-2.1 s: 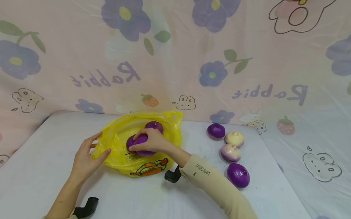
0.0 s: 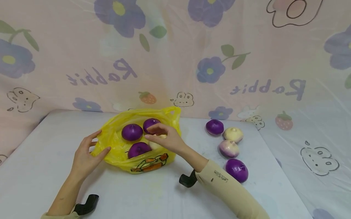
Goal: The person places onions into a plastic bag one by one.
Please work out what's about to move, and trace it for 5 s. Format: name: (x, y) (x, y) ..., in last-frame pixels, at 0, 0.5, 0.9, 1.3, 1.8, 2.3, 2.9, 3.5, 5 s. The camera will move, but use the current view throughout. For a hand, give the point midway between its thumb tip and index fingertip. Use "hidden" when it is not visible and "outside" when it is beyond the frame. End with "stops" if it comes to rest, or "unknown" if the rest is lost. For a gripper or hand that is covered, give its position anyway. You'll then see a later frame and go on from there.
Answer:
pinkish-white onion: (229, 148) (229, 148) (229, 148) (229, 148) (229, 148) (229, 148) (229, 148) (230, 149) (206, 132)
right hand: (148, 135) (162, 135) (176, 135) (184, 135) (195, 134) (208, 134) (220, 136) (228, 141) (206, 127)

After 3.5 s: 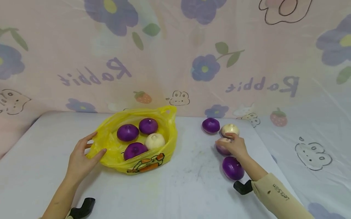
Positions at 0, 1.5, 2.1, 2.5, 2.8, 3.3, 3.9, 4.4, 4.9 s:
pinkish-white onion: (224, 146) (200, 129) (188, 125) (176, 121) (165, 119) (148, 122) (132, 130) (120, 138) (117, 143)
right hand: (224, 139) (202, 125) (187, 121) (177, 117) (166, 115) (147, 118) (129, 128) (117, 137) (114, 141)

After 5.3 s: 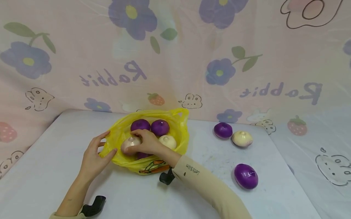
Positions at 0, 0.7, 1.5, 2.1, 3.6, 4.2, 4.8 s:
right hand: (129, 142) (139, 137) (156, 137) (175, 134) (211, 124) (223, 123) (232, 122)

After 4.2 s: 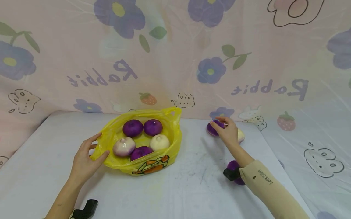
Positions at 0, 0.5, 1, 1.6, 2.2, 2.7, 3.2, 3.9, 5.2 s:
cream-white onion: (240, 136) (240, 136) (240, 136) (232, 135) (233, 134) (236, 130) (239, 124) (235, 121) (212, 121)
right hand: (216, 121) (224, 120) (232, 121) (234, 129) (237, 131) (240, 126) (243, 119) (239, 115) (215, 113)

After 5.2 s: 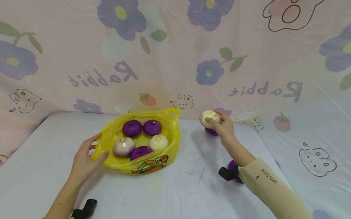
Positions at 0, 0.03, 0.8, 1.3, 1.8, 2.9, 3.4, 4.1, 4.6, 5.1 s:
cream-white onion: (210, 119) (209, 119) (199, 119) (190, 121) (178, 124) (152, 129) (146, 131) (141, 136) (140, 138) (142, 141)
right hand: (213, 114) (213, 114) (202, 115) (192, 116) (180, 119) (153, 125) (144, 127) (139, 133) (140, 135) (143, 134)

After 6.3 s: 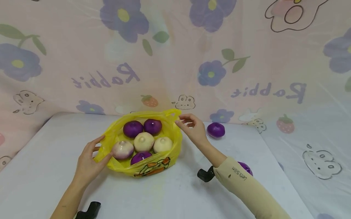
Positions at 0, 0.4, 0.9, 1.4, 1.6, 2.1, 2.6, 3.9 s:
purple onion: (216, 130) (216, 130) (216, 130) (216, 130) (216, 130) (216, 130) (214, 128) (216, 119)
right hand: (179, 120) (195, 117) (204, 118) (209, 118) (211, 118) (214, 122) (217, 125) (219, 117)

